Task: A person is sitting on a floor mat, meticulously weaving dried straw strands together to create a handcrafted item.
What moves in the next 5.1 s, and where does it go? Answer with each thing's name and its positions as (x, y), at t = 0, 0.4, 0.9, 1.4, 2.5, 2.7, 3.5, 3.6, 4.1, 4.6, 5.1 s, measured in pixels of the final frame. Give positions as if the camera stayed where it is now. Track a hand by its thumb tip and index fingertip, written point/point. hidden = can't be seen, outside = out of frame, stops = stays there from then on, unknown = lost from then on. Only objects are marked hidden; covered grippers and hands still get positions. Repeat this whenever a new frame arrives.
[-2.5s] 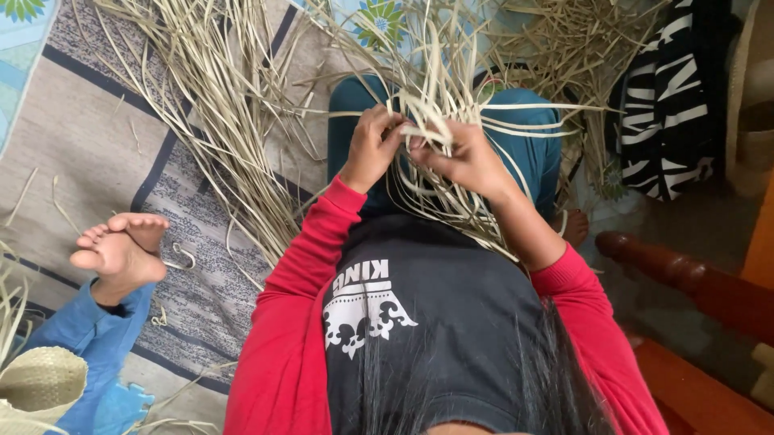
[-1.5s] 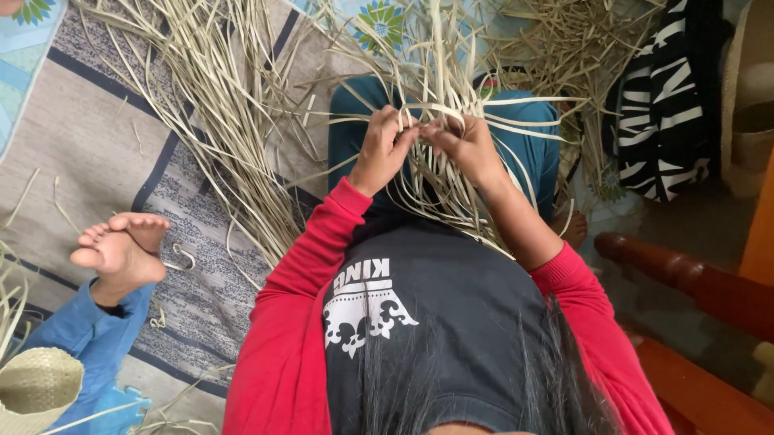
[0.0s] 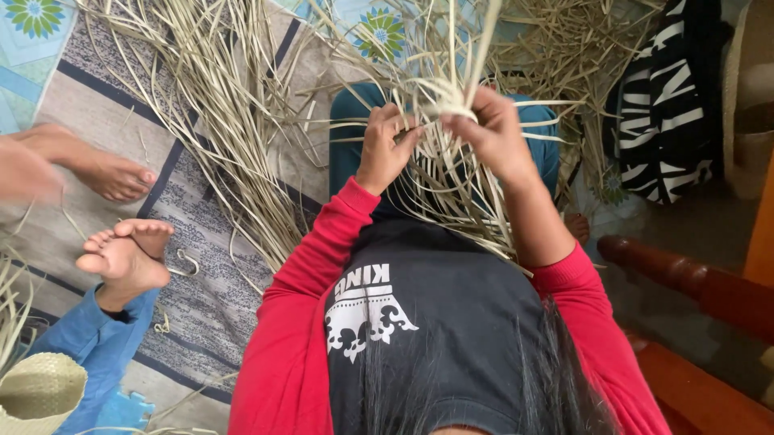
left hand: (423, 129)/(418, 132) (423, 127)/(419, 132) (432, 136)/(422, 138) (429, 131)/(425, 133) (426, 122)/(414, 130) (426, 124)/(419, 130) (438, 132)/(427, 134) (438, 134)/(422, 133) (435, 98)/(435, 76) (366, 18)/(385, 33) (398, 119)/(393, 124)
right hand: (445, 127)/(447, 125) (428, 139)/(435, 147) (435, 118)/(430, 111) (416, 121)/(437, 123) (436, 139)/(448, 148) (438, 137)/(448, 140) (439, 130)/(435, 138) (440, 125)/(437, 131) (442, 155)/(442, 130) (521, 221)/(527, 191) (712, 114)/(722, 102)

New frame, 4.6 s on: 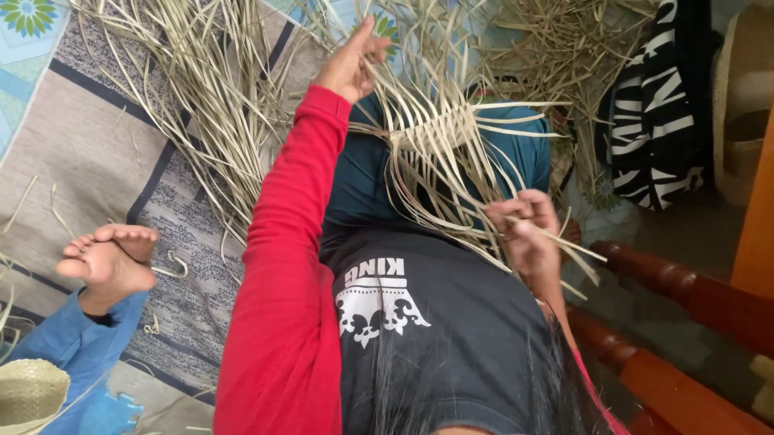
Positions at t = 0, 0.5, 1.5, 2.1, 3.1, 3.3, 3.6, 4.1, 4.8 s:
left hand: (365, 20)/(384, 36) (396, 121)/(391, 126) (384, 107)/(386, 115) (390, 117)/(387, 119) (382, 134)/(376, 123) (374, 132)/(377, 126) (386, 131)/(383, 119) (386, 137)/(388, 129) (396, 136)/(361, 118)
right hand: (518, 222)/(523, 192) (706, 116)/(716, 104) (383, 134)/(372, 127) (426, 181)/(427, 181) (465, 189)/(491, 140) (445, 189)/(475, 151) (453, 189)/(469, 158) (419, 231)/(442, 168) (418, 224)/(442, 166)

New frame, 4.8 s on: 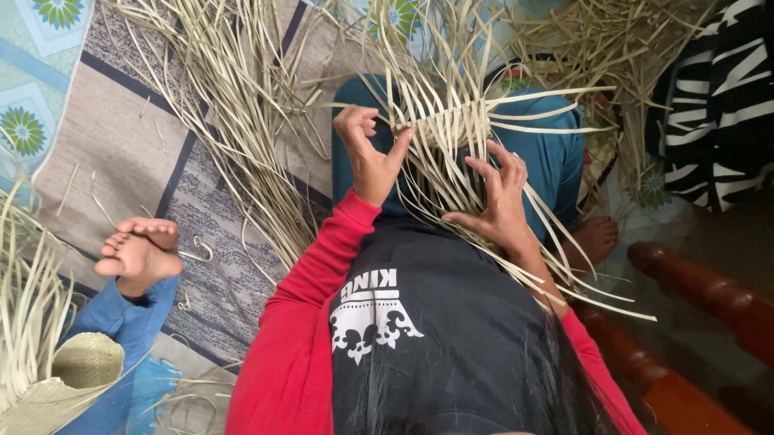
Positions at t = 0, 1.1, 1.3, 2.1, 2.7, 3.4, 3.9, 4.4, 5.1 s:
partly woven straw piece: (447, 129) (456, 127) (458, 125) (457, 122) (473, 133) (441, 173) stops
left hand: (415, 128)/(378, 109) (433, 120)/(445, 120) (445, 120)/(444, 120) (468, 109)/(481, 86) (480, 114)/(475, 115) (438, 175)/(419, 168) (444, 178)/(427, 145) (440, 178)/(431, 145) (435, 179)/(429, 149)
right hand: (437, 220)/(466, 159) (437, 217)/(464, 157) (436, 216)/(464, 155) (439, 216)/(465, 156) (490, 159)/(534, 105) (443, 237)/(446, 190) (442, 234)/(433, 200) (445, 237)/(444, 192) (445, 240)/(456, 184)

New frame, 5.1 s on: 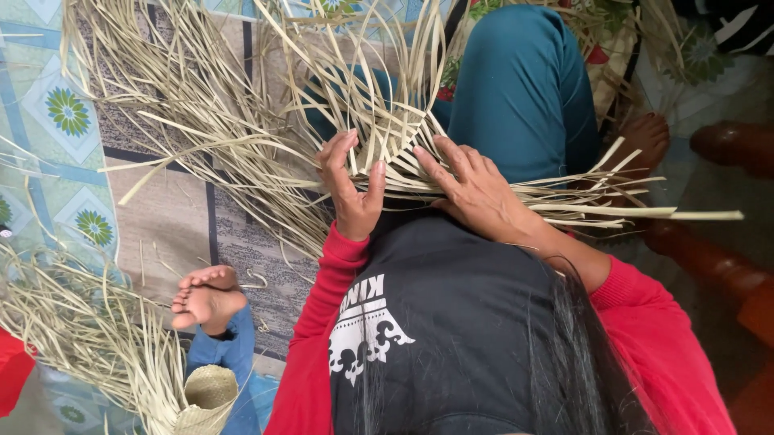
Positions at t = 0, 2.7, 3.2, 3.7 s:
partly woven straw piece: (394, 143) (407, 61) (413, 64) (419, 59)
left hand: (381, 158)/(356, 133) (391, 87)/(377, 50) (393, 91)/(382, 57) (398, 96)/(393, 63)

